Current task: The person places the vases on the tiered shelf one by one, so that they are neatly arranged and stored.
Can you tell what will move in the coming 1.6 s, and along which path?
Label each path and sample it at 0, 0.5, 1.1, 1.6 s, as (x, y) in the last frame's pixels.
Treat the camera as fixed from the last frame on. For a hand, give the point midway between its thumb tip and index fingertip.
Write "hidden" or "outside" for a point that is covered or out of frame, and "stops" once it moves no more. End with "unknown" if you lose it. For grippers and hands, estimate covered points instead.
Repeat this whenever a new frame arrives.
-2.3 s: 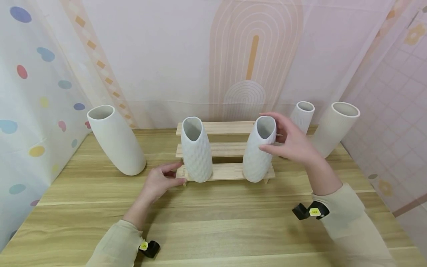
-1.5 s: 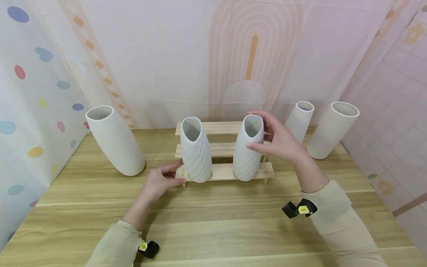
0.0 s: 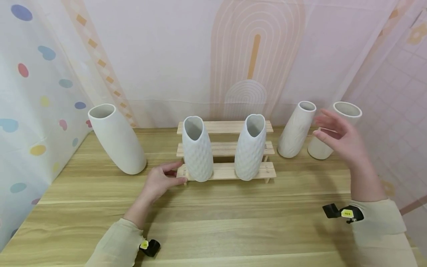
right hand: (306, 121) (309, 115) (295, 110) (291, 115)

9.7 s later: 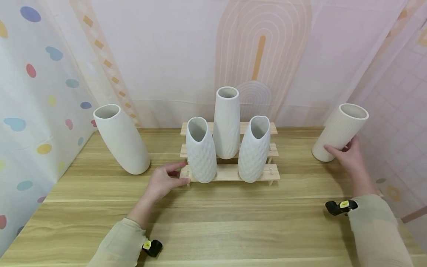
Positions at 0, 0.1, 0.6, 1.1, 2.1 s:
cream ribbed cylindrical vase: (340, 133) (340, 133) (336, 136) (324, 118) (285, 99)
right hand: (322, 138) (322, 138) (318, 141) (304, 125) (269, 109)

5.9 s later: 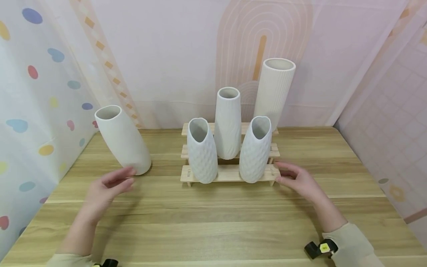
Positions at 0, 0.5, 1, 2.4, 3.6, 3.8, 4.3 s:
tall smooth white vase: (123, 140) (123, 140) (123, 140) (123, 140) (136, 103) (148, 100) (167, 96)
left hand: (126, 174) (95, 167) (98, 150) (123, 149) (139, 120) (150, 116) (167, 112)

